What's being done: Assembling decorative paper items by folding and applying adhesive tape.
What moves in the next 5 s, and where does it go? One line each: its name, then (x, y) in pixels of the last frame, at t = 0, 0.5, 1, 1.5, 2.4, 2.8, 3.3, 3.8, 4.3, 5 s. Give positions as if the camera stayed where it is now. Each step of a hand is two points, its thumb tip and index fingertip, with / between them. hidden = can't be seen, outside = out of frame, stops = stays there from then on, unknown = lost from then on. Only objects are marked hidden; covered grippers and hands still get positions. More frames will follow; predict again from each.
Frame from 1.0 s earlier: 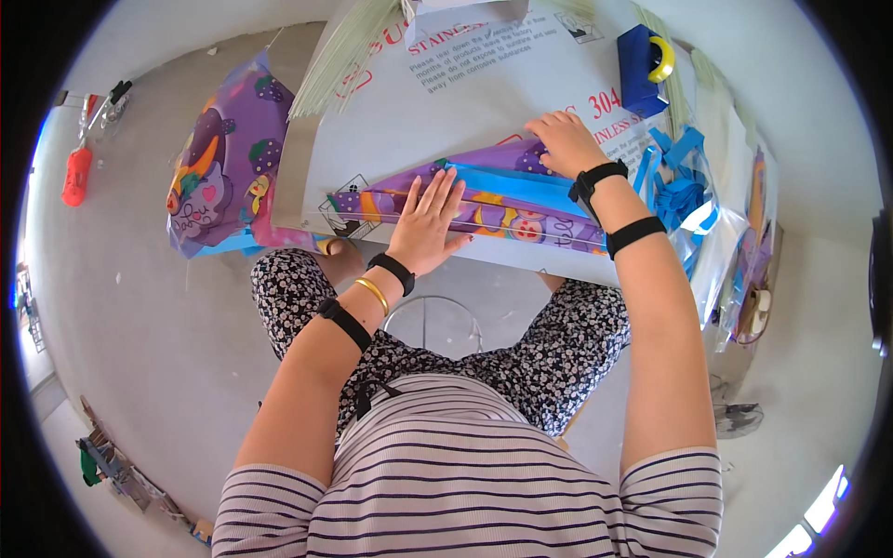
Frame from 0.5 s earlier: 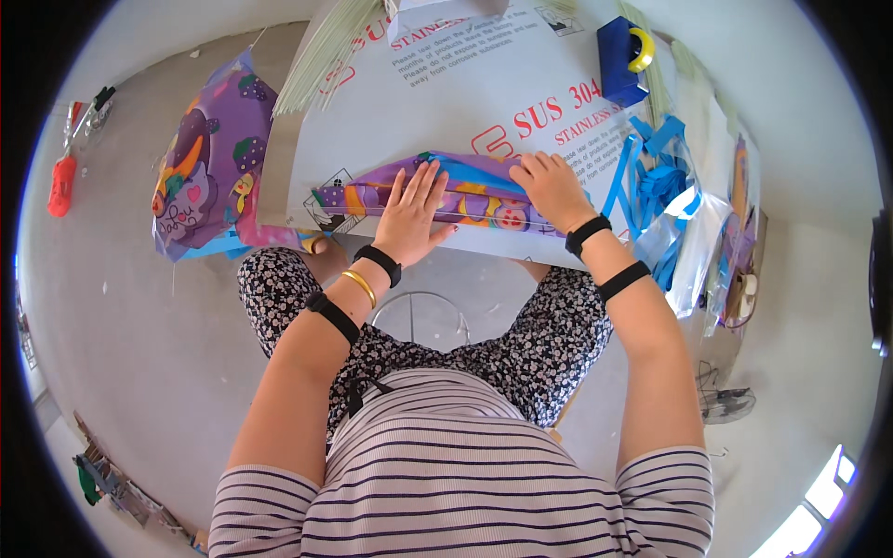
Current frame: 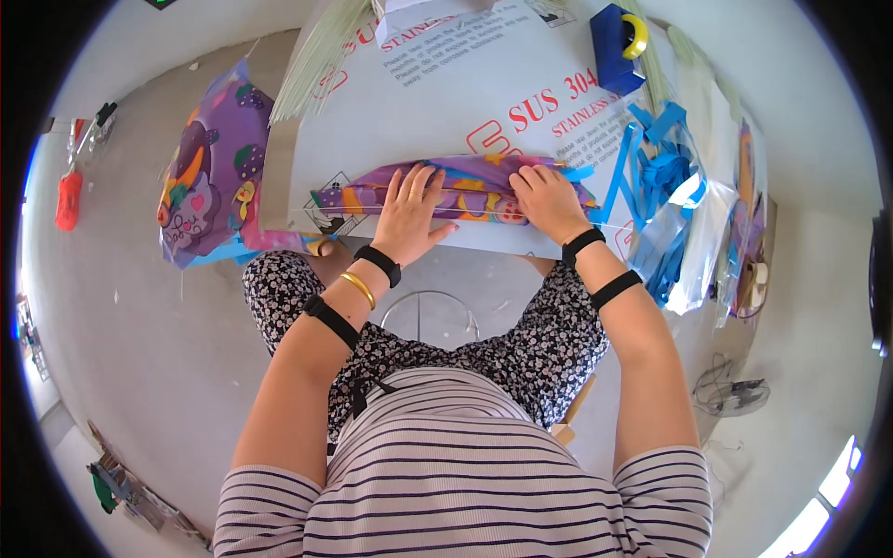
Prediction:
right hand: (525, 195)/(517, 181) (531, 196)/(521, 176) (534, 198)/(521, 176) (534, 198)/(524, 179) (480, 208)/(481, 172) (511, 189)/(528, 150) (528, 170)/(531, 141) (517, 187)/(512, 160) (515, 187)/(509, 178) (514, 219)/(493, 197)

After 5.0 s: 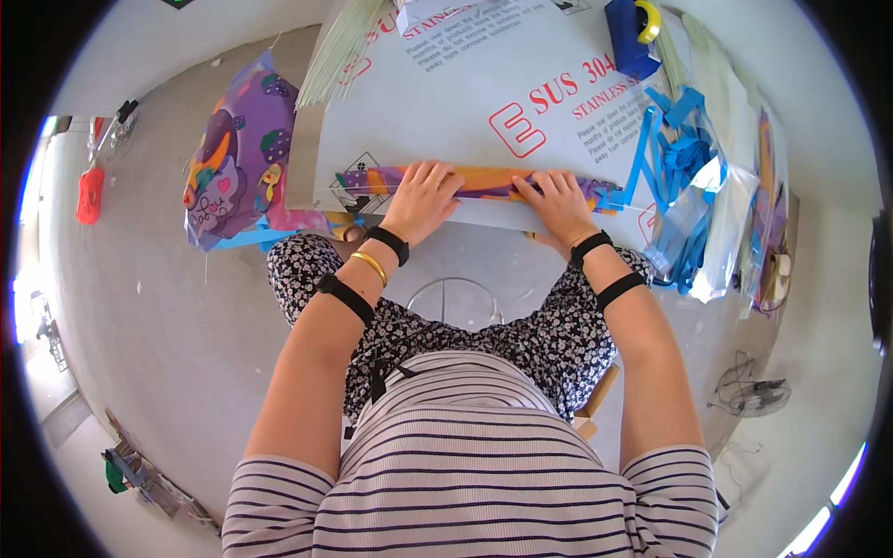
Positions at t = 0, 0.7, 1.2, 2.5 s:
purple cartoon-print kite with blue tails: (480, 183) (486, 183) (466, 179) (475, 202)
left hand: (456, 197)/(457, 181) (447, 199)/(455, 193) (434, 169)/(436, 162) (440, 204)/(437, 188)
right hand: (538, 201)/(518, 178) (539, 209)/(531, 198) (559, 193)/(556, 173) (534, 190)/(537, 189)

